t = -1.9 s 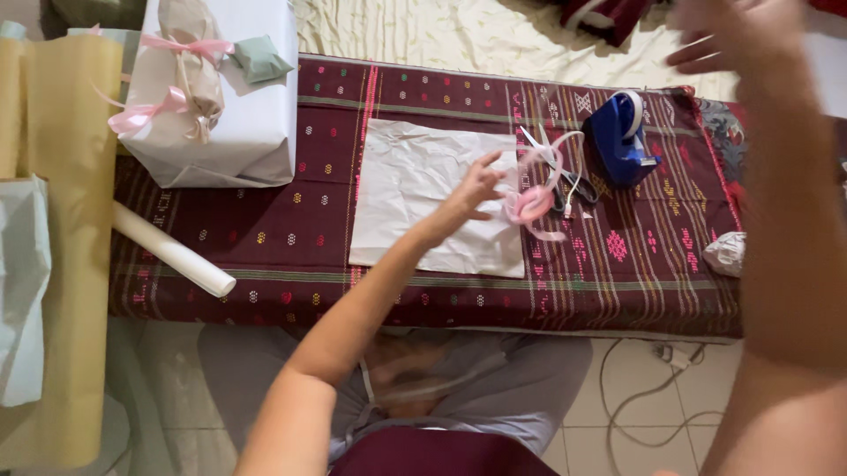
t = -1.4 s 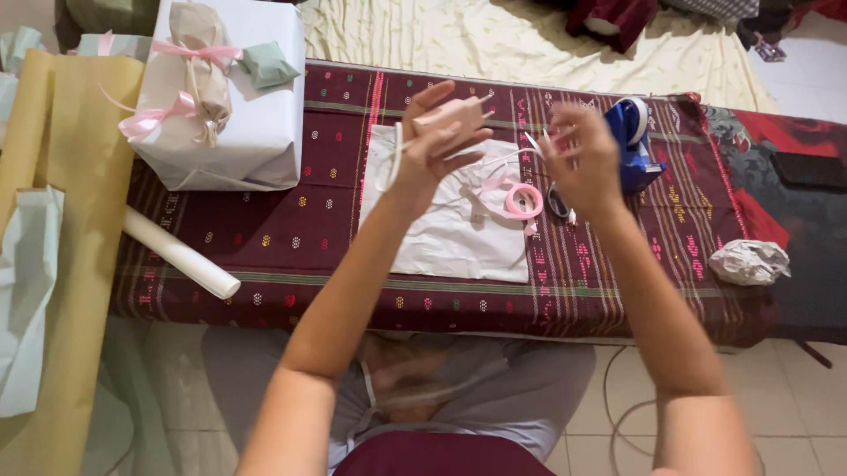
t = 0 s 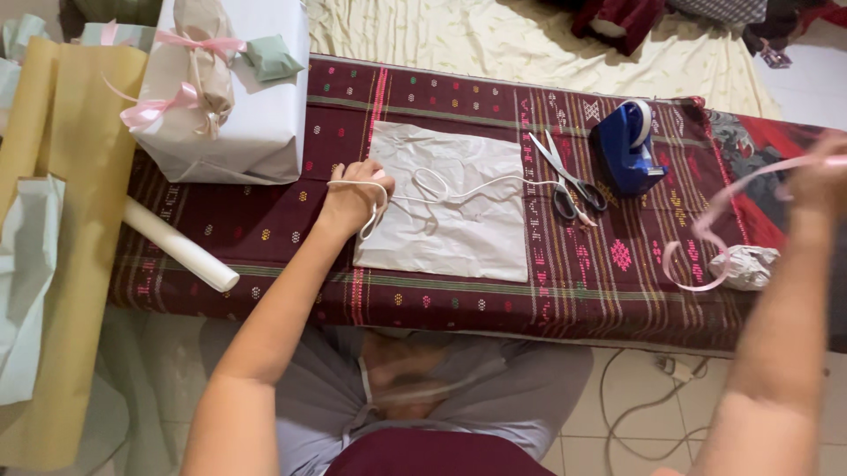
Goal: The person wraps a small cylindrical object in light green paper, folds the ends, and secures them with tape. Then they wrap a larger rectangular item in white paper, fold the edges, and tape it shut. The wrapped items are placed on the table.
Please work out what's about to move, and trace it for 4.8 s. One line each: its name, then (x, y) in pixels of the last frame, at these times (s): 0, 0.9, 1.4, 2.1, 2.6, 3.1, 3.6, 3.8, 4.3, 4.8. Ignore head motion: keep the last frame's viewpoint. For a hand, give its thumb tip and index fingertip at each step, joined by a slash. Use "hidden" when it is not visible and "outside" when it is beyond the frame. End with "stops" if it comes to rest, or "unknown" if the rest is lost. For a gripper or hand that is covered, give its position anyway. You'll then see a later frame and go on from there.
pink charger with white cable: (376, 180) (406, 175) (403, 139) (395, 142) (396, 142) (395, 140) (393, 137) (398, 138) stops
pink ribbon roll: (823, 161) (675, 219) stops
left hand: (385, 195)/(387, 188) (411, 161)/(413, 157) (405, 137)/(428, 146) (485, 237)/(489, 236) (400, 183)/(431, 197) (458, 201)/(485, 203) (383, 139)/(404, 170) (407, 162)/(415, 193) (425, 179)/(441, 188) (363, 164)/(379, 175)
right hand: (728, 168)/(737, 185) (582, 197)/(585, 195) (595, 146)/(601, 141) (522, 211)/(516, 198) (504, 190)/(499, 187) (470, 234)/(470, 226) (441, 258)/(436, 264) (454, 220)/(465, 227) (445, 187)/(448, 170) (489, 250)/(496, 234)

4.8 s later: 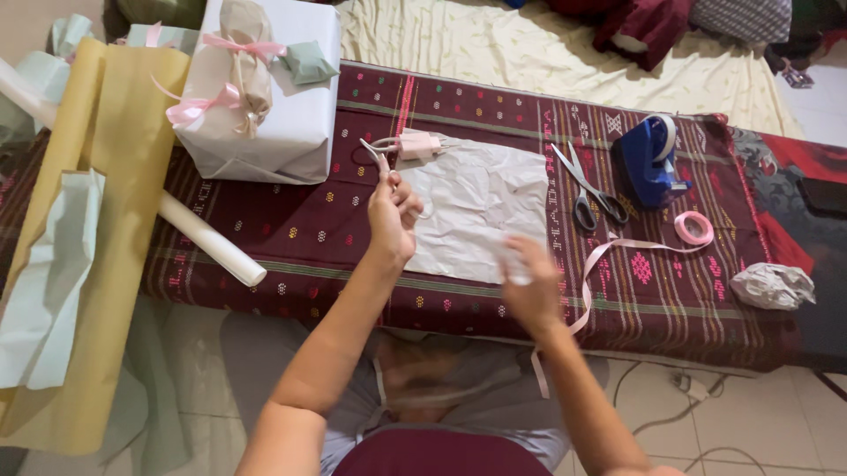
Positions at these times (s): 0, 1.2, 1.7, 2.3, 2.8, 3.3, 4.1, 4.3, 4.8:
pink charger with white cable: (418, 144) (422, 151) (440, 150) (446, 168) (540, 74) (523, 170) (480, 214) (480, 214) (489, 199)
left hand: (381, 167)/(396, 178) (474, 262)/(483, 270) (411, 174)/(427, 163) (447, 190)/(461, 206) (434, 233)/(438, 236) (391, 154)/(414, 142) (394, 163)/(417, 155) (389, 157)/(404, 160) (440, 180)/(446, 211)
right hand: (503, 255)/(510, 240) (444, 167)/(438, 173) (463, 184)/(457, 194) (453, 182)/(436, 181) (543, 74)/(516, 79) (478, 164)/(471, 160) (437, 218)/(436, 210) (465, 223)/(455, 198) (492, 198)/(457, 182)

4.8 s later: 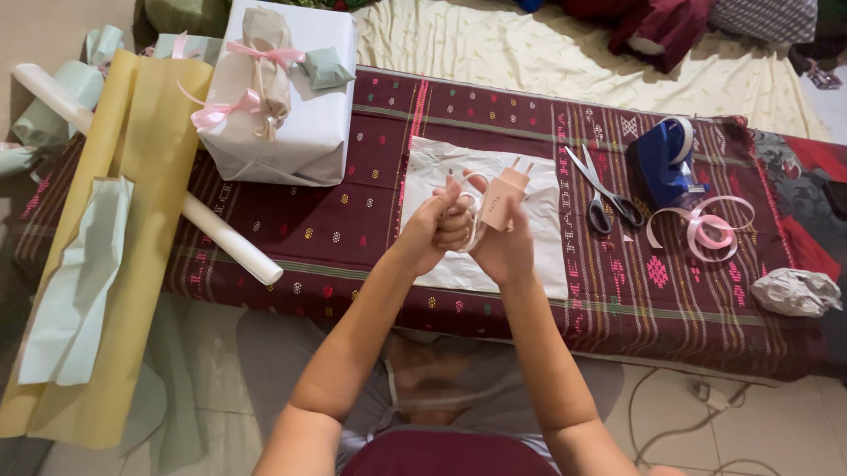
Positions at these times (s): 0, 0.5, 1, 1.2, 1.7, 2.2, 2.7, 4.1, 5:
pink charger with white cable: (500, 201) (502, 217) (509, 218) (514, 219) (457, 211) (438, 219) (474, 208) (484, 204) (479, 209)
left hand: (451, 182)/(457, 212) (472, 210)/(468, 228) (486, 215)/(485, 229) (493, 216)/(490, 214) (464, 197)/(465, 206) (446, 206)/(449, 214) (477, 197)/(481, 201) (432, 147)/(430, 139) (451, 179)/(455, 165)
right hand: (503, 200)/(469, 184) (473, 234)/(480, 204) (483, 234)/(490, 213) (488, 221)/(497, 209) (490, 255)/(504, 198) (746, 176)/(739, 181) (537, 183)/(520, 176) (474, 207)/(483, 179) (475, 208)/(488, 179)

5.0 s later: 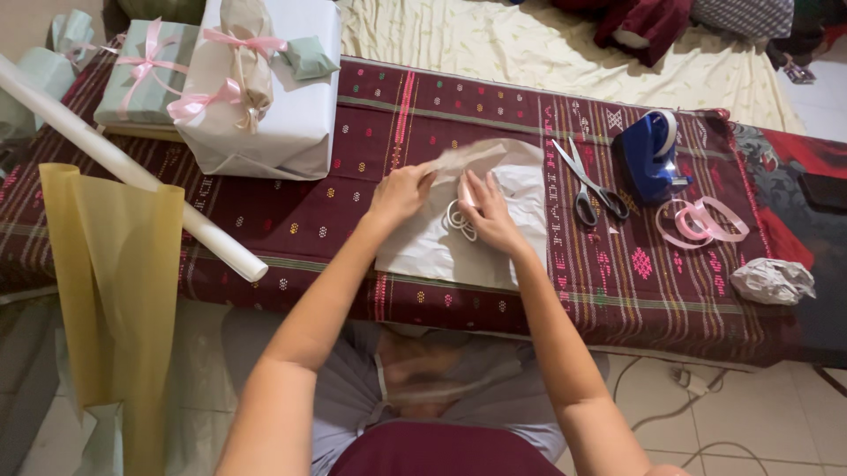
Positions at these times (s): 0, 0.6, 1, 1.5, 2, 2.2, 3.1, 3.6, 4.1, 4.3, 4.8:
crinkled off-white paper sheet: (466, 218) (473, 224) (476, 226) (477, 223) (475, 227) (475, 225) (481, 223) (481, 222) (486, 220) stops
left hand: (437, 174)/(441, 160) (455, 216)/(481, 192) (460, 235)/(484, 209) (453, 223)/(483, 189) (450, 227)/(488, 214) (452, 229)/(485, 218) (478, 221)/(455, 180) (474, 209)/(464, 200) (472, 201)/(468, 195) (473, 201)/(468, 195) (470, 199)/(456, 188)
right hand: (462, 203)/(474, 174) (475, 206)/(480, 192) (513, 208)/(519, 188) (491, 218)/(515, 183) (504, 154)/(514, 146) (520, 156)/(526, 150) (484, 226)/(498, 211) (486, 213)/(502, 200) (471, 201)/(475, 199) stops

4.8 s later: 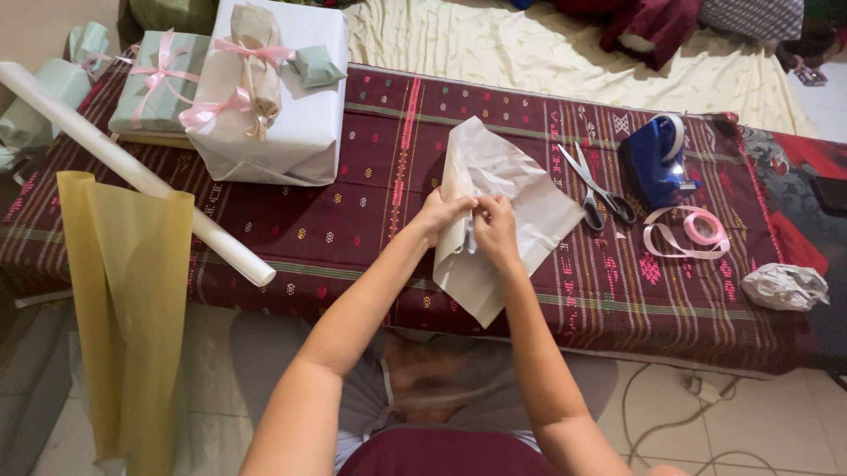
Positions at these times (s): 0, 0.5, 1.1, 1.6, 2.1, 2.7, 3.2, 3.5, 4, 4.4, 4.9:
crinkled off-white paper sheet: (495, 218) (498, 220) (488, 206) (484, 212) (481, 208) (470, 206) (470, 207) (469, 200) (468, 198) (472, 204) (476, 205)
left hand: (475, 201)/(461, 190) (474, 191)/(476, 197) (471, 190)/(468, 193) (455, 190)/(472, 197) (468, 190)/(467, 198) (474, 194)/(477, 198) (477, 199)/(467, 192) (478, 194)/(466, 183) (472, 191)/(472, 186) (476, 194)/(481, 192) (485, 212)/(480, 198)
right hand: (478, 208)/(476, 201) (468, 210)/(475, 196) (474, 207)/(480, 194) (466, 218)/(479, 195) (481, 209)/(480, 200) (479, 208)/(477, 201) (514, 180)/(509, 182) (513, 181)/(512, 171) (494, 203)/(499, 206) (505, 208)/(516, 223) (554, 145)/(551, 150)

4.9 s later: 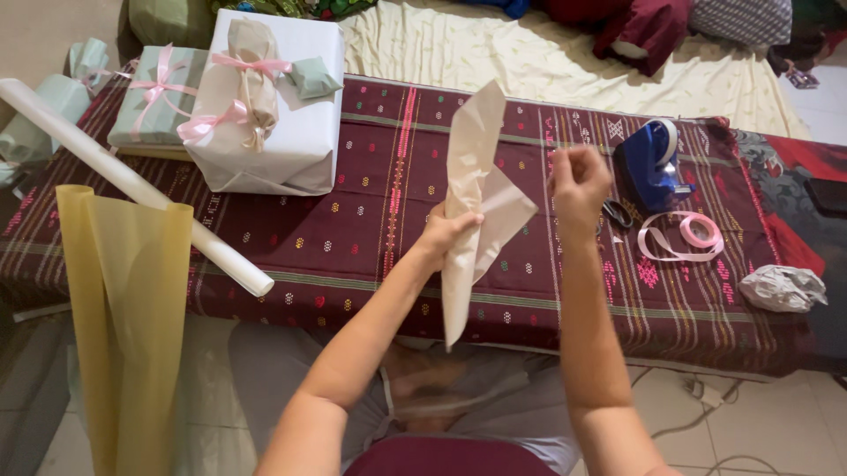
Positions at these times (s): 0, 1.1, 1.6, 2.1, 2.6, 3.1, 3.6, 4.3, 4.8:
crinkled off-white paper sheet: (474, 212) (463, 208) (470, 217) (473, 213) (445, 197) (431, 194) (446, 189) (494, 211) (484, 209)
left hand: (482, 218)/(478, 205) (474, 208)/(469, 209) (461, 198)/(488, 200) (472, 208)/(474, 194) (451, 189)/(460, 187) (438, 171)/(435, 169) (423, 156)/(426, 161) (467, 183)/(462, 180) (419, 179)/(443, 192)
right hand: (548, 151)/(546, 156) (494, 190)/(505, 202) (464, 198)/(477, 201) (488, 193)/(488, 194) (457, 222)/(460, 189) (472, 254)/(480, 235) (544, 227)/(541, 211) (551, 198)/(545, 207) (543, 193)/(529, 196)

